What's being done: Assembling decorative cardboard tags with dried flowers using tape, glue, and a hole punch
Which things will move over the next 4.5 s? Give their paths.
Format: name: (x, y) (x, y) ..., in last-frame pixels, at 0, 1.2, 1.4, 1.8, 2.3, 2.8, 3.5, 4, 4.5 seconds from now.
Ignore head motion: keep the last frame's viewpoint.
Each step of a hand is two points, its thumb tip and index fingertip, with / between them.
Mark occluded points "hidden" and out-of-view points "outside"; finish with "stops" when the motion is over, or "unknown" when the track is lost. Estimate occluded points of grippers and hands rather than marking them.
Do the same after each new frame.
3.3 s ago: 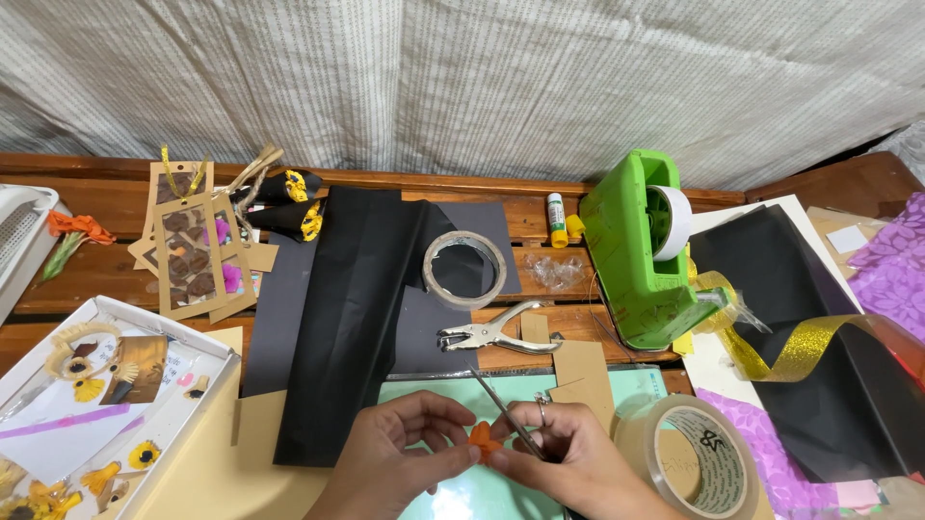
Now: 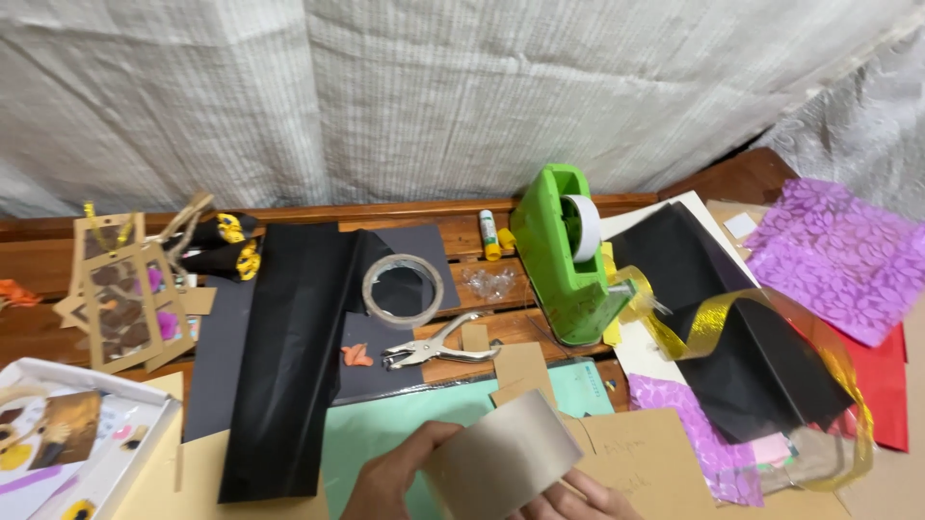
wide roll of clear packing tape: (503, 459) (459, 455) (466, 450) (469, 449) (478, 449) (475, 447) (479, 448) stops
left hand: (488, 515)/(475, 446) (435, 493)/(451, 403) (460, 483)/(466, 403) (482, 491)/(469, 416) (496, 495)/(478, 421) (497, 491)/(478, 422) (511, 501)/(494, 424) (510, 473)/(508, 425) (506, 484)/(479, 409)
right hand: (526, 503)/(508, 492) (496, 411)/(467, 407) (485, 447)/(475, 430) (478, 456)/(482, 440) (500, 431)/(503, 434) (493, 453)/(501, 446) (526, 462)/(527, 468) (542, 448)/(544, 462) (522, 452)/(514, 436)

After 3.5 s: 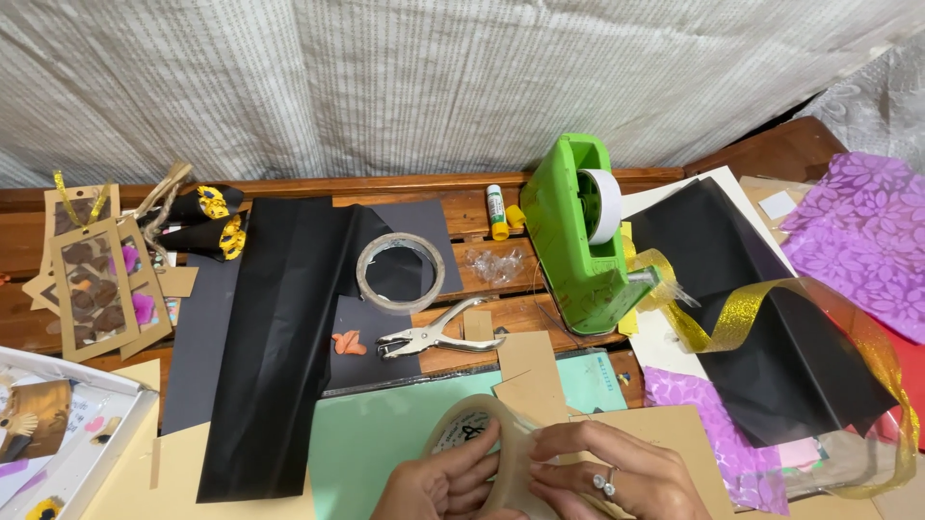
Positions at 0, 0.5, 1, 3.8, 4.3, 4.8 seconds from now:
left hand: (517, 515)/(500, 423) (517, 483)/(516, 425) (512, 498)/(485, 406) unknown
right hand: (537, 485)/(537, 489) (554, 462)/(557, 480) (532, 470)/(523, 451) (463, 409)/(466, 424) (455, 413)/(461, 420) (448, 414)/(460, 422)

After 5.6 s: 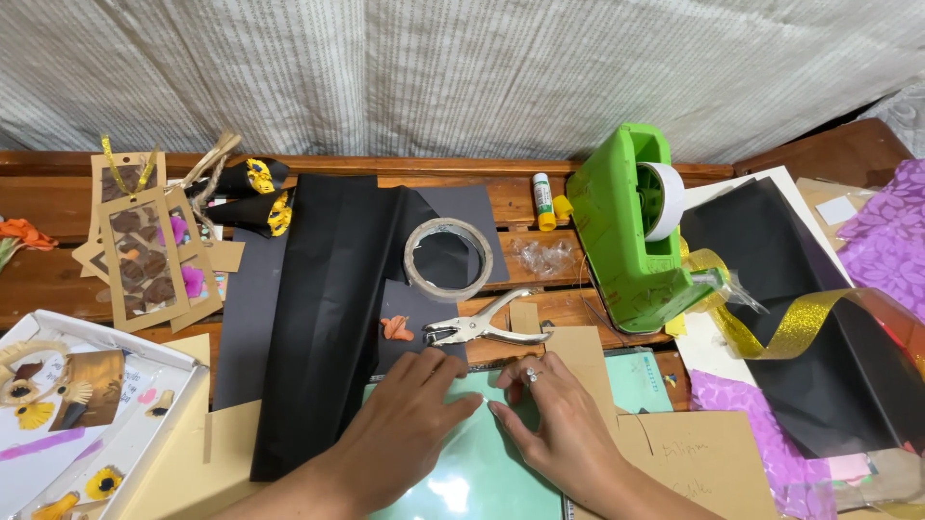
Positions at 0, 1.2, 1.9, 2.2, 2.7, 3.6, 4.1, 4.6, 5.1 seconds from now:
orange dried flower: (396, 329) (396, 329) (396, 329) (396, 329) (396, 329) (396, 329) (396, 329) (400, 325) (442, 349)
metal hole punch: (478, 325) (478, 325) (520, 346) (557, 404) (541, 412) stops
left hand: (440, 409)/(475, 401) (440, 397)/(466, 398) (444, 405)/(471, 396) (448, 388)/(482, 394) (447, 379)/(484, 397) (450, 344)/(491, 350) (379, 322)/(402, 325) (408, 326)/(394, 332) (440, 340)/(446, 346)
right hand: (493, 406)/(502, 389) (539, 376)/(519, 360) (536, 375)/(530, 340) (569, 429)/(555, 397) (553, 446)/(539, 400) (550, 438)/(538, 399) (568, 433)/(559, 369) (582, 414)/(566, 379) (564, 410)/(548, 377)

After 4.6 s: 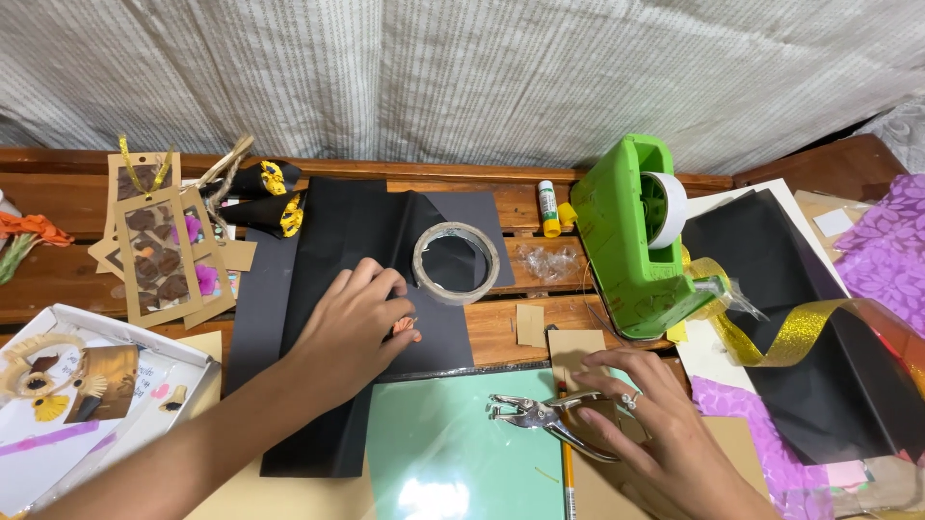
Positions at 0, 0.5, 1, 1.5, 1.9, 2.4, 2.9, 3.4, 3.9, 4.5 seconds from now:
orange dried flower: (406, 328) (449, 351) (487, 407) (493, 418) (496, 418) (492, 416) (501, 413) (499, 408) (495, 420) (480, 411)
left hand: (415, 329)/(401, 334) (449, 341)/(454, 348) (477, 385)/(486, 404) (483, 413)/(489, 425) (480, 419)/(486, 433) (475, 413)/(481, 430) (477, 415)/(484, 430) (478, 420)/(482, 437) (487, 434)/(490, 434) (473, 415)/(465, 427)
right hand: (587, 416)/(572, 382) (571, 412)/(555, 379) (522, 421)/(503, 383) (507, 415)/(509, 414) (508, 418)/(490, 403) (500, 418)/(478, 413) (492, 427)/(495, 426) (494, 420)/(493, 419) (491, 424)/(487, 422) (514, 393)/(503, 409)

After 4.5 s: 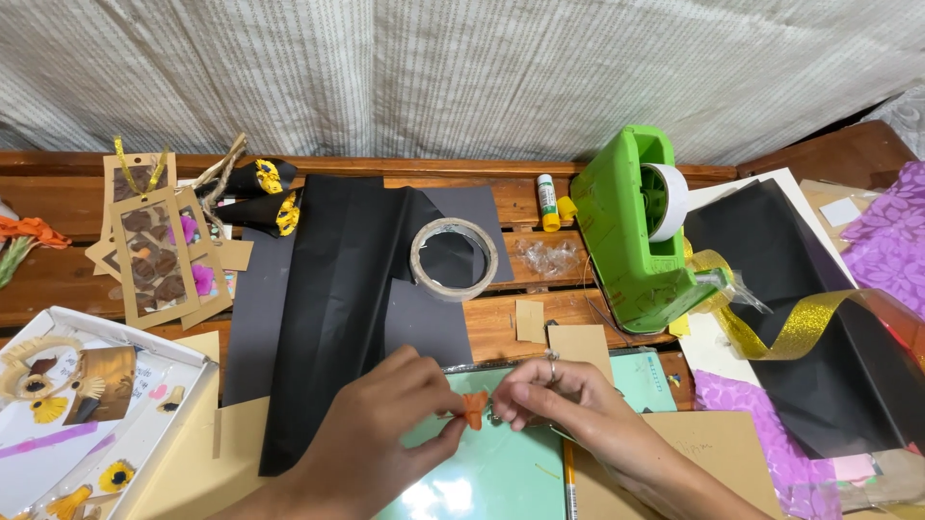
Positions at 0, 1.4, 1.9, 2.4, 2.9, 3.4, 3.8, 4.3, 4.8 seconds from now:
orange dried flower: (474, 409) (493, 429) (472, 438) (474, 435) (467, 437) (466, 442) (474, 436) stops
left hand: (466, 413)/(457, 425) (423, 450)/(430, 438) (461, 461)/(449, 455) (461, 468)/(438, 462) (463, 457)/(436, 460) (453, 450)/(434, 454) (463, 438)/(442, 448) (460, 449)/(457, 443) (453, 442)/(440, 445)
right hand: (508, 390)/(497, 406) (485, 419)/(491, 434) (468, 429)/(476, 443) (476, 428)/(476, 436) (472, 418)/(482, 435) (474, 434)/(485, 443) (480, 427)/(499, 431) stops

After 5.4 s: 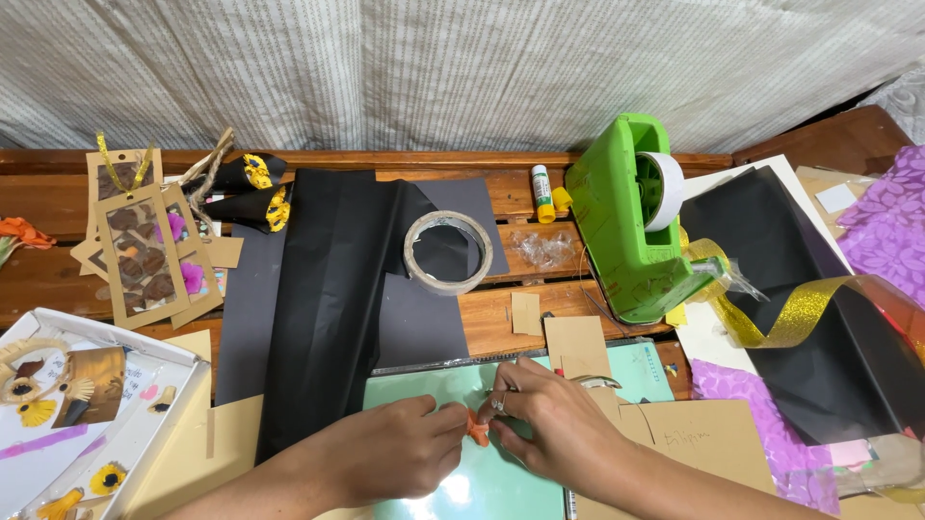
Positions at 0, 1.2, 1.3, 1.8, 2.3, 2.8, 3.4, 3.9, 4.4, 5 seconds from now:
left hand: (445, 433)/(432, 445) (443, 443)/(451, 440) (442, 444)/(450, 444) (436, 451)/(433, 455) (432, 437)/(431, 449) (425, 438)/(426, 452) (422, 445)/(439, 453) (417, 435)/(440, 441) (420, 432)/(449, 445) (410, 447)/(436, 453)
right hand: (493, 425)/(481, 422) (502, 460)/(476, 446) (501, 463)/(478, 450) (525, 442)/(504, 436) (500, 460)/(465, 437) (500, 463)/(463, 429) (498, 463)/(466, 433) (499, 463)/(461, 433) (508, 470)/(468, 447) (512, 421)/(493, 379)

